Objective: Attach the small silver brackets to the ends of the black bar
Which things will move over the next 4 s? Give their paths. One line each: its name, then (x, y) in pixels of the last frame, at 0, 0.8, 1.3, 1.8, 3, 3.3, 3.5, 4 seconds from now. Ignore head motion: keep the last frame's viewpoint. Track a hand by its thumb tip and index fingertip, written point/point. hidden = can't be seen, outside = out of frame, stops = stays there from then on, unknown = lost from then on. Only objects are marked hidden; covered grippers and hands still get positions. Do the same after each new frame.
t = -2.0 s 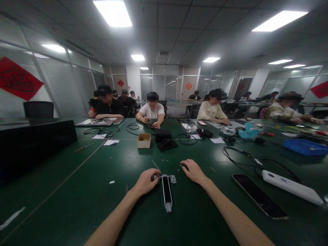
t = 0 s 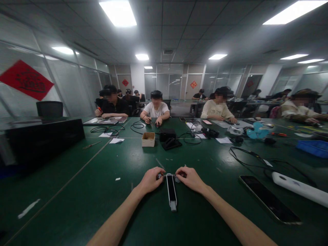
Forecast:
right hand: (178, 176)/(176, 176) (176, 176)/(175, 175) (186, 167)/(183, 163) (186, 167)/(185, 167) (178, 176)/(177, 175) stops

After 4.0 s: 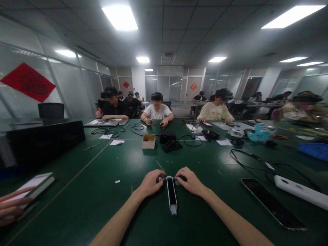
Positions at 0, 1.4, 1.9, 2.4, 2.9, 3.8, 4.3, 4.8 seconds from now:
left hand: (163, 180)/(166, 177) (163, 180)/(166, 177) (162, 180)/(166, 177) (162, 178)/(164, 174) (170, 181)/(172, 179) (162, 180)/(162, 179) stops
right hand: (177, 178)/(176, 180) (179, 179)/(176, 178) (183, 175)/(178, 175) (184, 172)/(183, 173) (173, 179)/(173, 180) (178, 179)/(178, 179) stops

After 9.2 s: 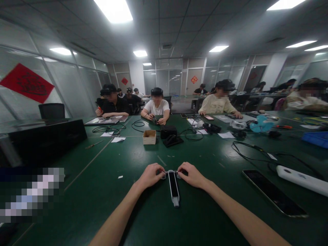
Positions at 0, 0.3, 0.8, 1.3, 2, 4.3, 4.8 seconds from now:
small silver bracket: (163, 176) (163, 175) (163, 176) (163, 176) (163, 176) hidden (213, 150)

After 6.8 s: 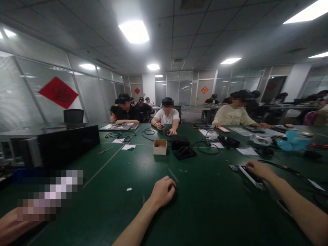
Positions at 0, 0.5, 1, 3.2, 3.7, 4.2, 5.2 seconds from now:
black bar with silver frame: hidden (251, 176) (252, 176) (240, 173) (245, 174) (246, 173) (243, 175)

